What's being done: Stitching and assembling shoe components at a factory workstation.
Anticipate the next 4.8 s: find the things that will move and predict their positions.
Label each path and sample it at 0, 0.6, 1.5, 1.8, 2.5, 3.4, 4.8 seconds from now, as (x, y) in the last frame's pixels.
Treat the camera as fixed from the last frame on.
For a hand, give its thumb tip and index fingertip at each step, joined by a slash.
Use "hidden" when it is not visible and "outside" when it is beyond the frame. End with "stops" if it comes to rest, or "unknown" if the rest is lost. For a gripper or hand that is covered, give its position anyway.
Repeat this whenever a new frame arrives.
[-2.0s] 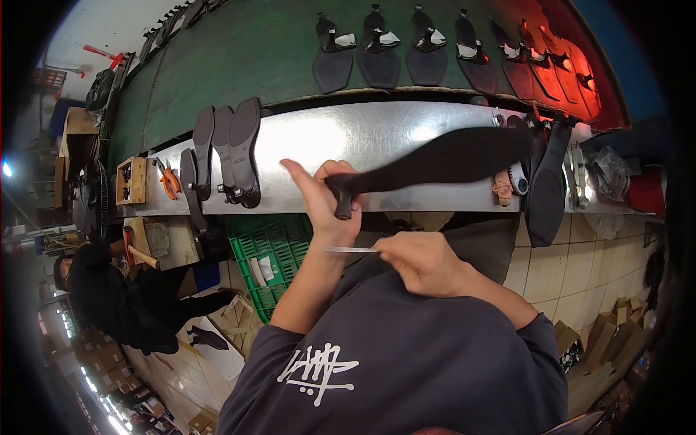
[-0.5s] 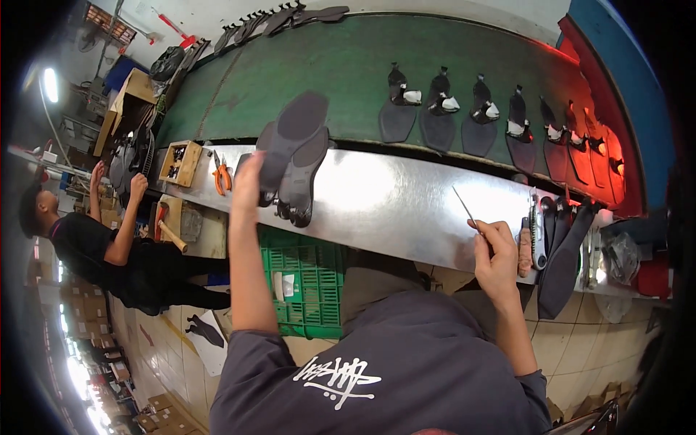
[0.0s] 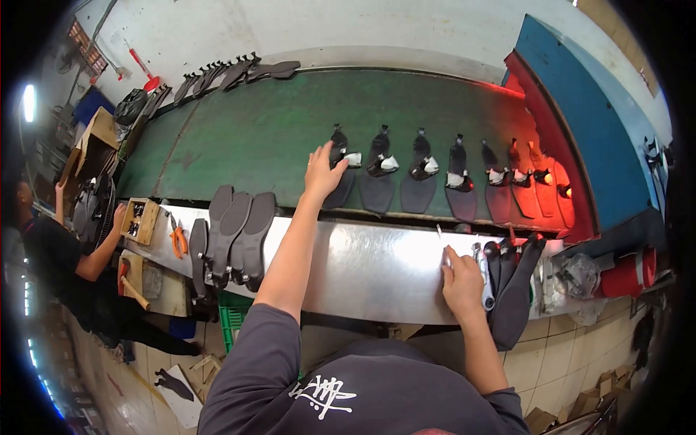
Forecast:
wooden-handled awl: (447, 257) (452, 269) (453, 275) stops
black flexible shoe sole: (341, 181) (363, 151) (435, 323) (415, 317) (411, 318) (411, 317) (403, 325)
black heel with white patch: (348, 160) (349, 164) (380, 297) (378, 307) (384, 306) (384, 305) (386, 311)
left hand: (345, 159)/(331, 143) (356, 175)/(350, 164) (368, 293)/(375, 274) (364, 297)/(374, 283) (372, 304)/(380, 282) (374, 307)/(380, 284) (369, 320)/(380, 302)
right hand: (448, 270)/(450, 250) (446, 277)/(450, 258) (458, 319)/(433, 302) (413, 338)/(423, 309) (413, 334)/(419, 307) (412, 334)/(417, 306) (409, 335)/(412, 311)

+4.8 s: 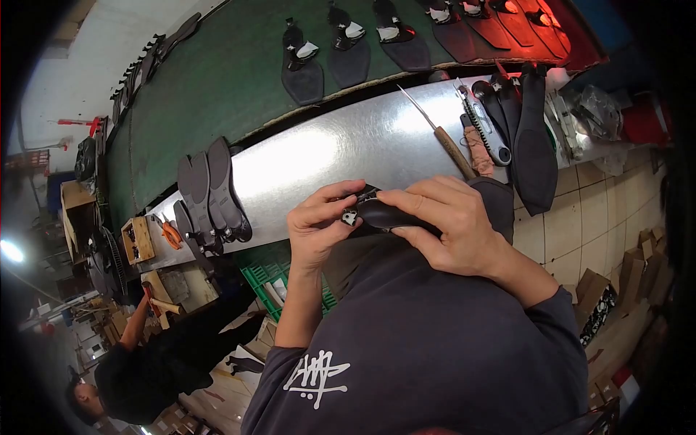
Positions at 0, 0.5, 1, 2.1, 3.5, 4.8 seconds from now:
wooden-handled awl: (437, 130) (437, 130) (437, 130) (437, 130) (437, 130) (422, 158)
black flexible shoe sole: (394, 216) (387, 216) (393, 203) (388, 213) (380, 224) (337, 157)
black heel with white patch: (364, 207) (368, 208) (368, 198) (364, 197) (360, 224) (317, 211)
left hand: (354, 224)/(353, 199) (349, 225)/(358, 201) (355, 212)/(362, 181) (358, 206)/(363, 177) (366, 214)/(375, 205) (307, 192)/(319, 184)
right hand: (405, 228)/(392, 196) (401, 226)/(388, 200) (400, 214)/(387, 178) (391, 228)/(390, 214) (390, 222)/(399, 219) (415, 166)/(402, 145)

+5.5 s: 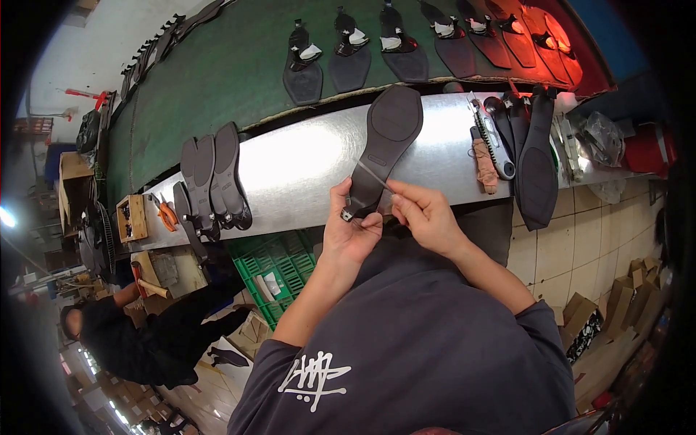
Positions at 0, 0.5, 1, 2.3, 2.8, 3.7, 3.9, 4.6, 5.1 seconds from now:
wooden-handled awl: (398, 195) (412, 184) (415, 188) (395, 221) (413, 212) (393, 204) (385, 207) (373, 241) (426, 140)
black flexible shoe sole: (382, 150) (393, 155) (405, 160) (391, 149) (410, 151) (313, 115) (332, 153) (314, 152) (193, 195)
black heel with white patch: (356, 209) (355, 207) (358, 211) (345, 196) (347, 202) (348, 204) (355, 201) (326, 198) (200, 238)
left hand: (347, 178)/(354, 183) (352, 179)/(362, 182) (359, 181)/(378, 184) (307, 168)/(345, 172) (292, 177)/(349, 187) (303, 158)/(344, 171) (296, 161)/(345, 166) (273, 156)/(319, 166) (161, 177)/(158, 174)
right hand: (395, 202)/(385, 178) (395, 193)/(390, 187) (398, 200)/(394, 200) (399, 224)/(389, 181) (404, 200)/(383, 194) (392, 214)/(391, 207) (388, 217)/(390, 214) (380, 247)/(379, 244) (433, 148)/(428, 143)

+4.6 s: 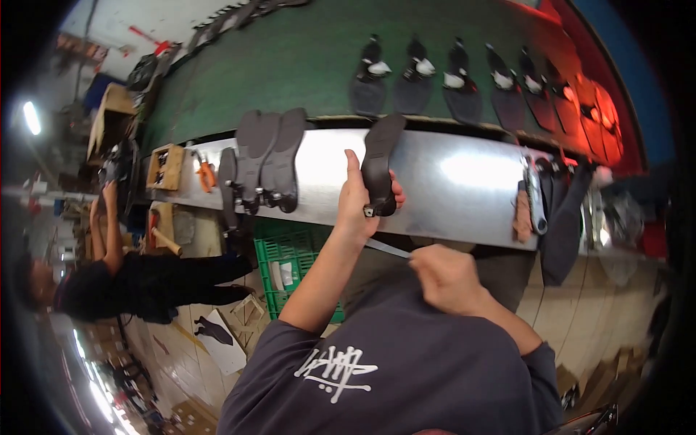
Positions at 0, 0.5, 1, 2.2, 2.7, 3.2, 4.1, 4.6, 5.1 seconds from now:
wooden-handled awl: (413, 257) (481, 179) (492, 170) hidden hidden hidden hidden (498, 183) (498, 183)
black flexible shoe sole: (378, 161) (249, 158) stops
black heel with white patch: (378, 206) (238, 207) (238, 207) (238, 207) (238, 207) (238, 207) (238, 207) hidden hidden
black flexible shoe sole: (369, 85) (369, 85) (369, 85) (393, 144) (407, 129) (394, 140) (408, 147) (385, 144) (384, 147)
black heel with white patch: (373, 70) (373, 70) (373, 72) (390, 127) (388, 124) (393, 127) (404, 134) (367, 148) (367, 152)
left hand: (344, 152)/(383, 174) (219, 136)/(215, 133) (361, 73)/(354, 66) (388, 140)/(379, 130) (380, 137)/(373, 126) (388, 141)/(382, 132) (396, 151)/(389, 141) (363, 160)/(356, 150) (364, 164)/(357, 155)
right hand: (420, 262)/(421, 260) (485, 188)/(482, 182) (486, 185)/(487, 165) (420, 134)/(413, 134) (444, 98)/(437, 104) (419, 114)/(389, 112) (375, 103)/(363, 115) (398, 130)/(390, 138) (400, 136)/(391, 142)

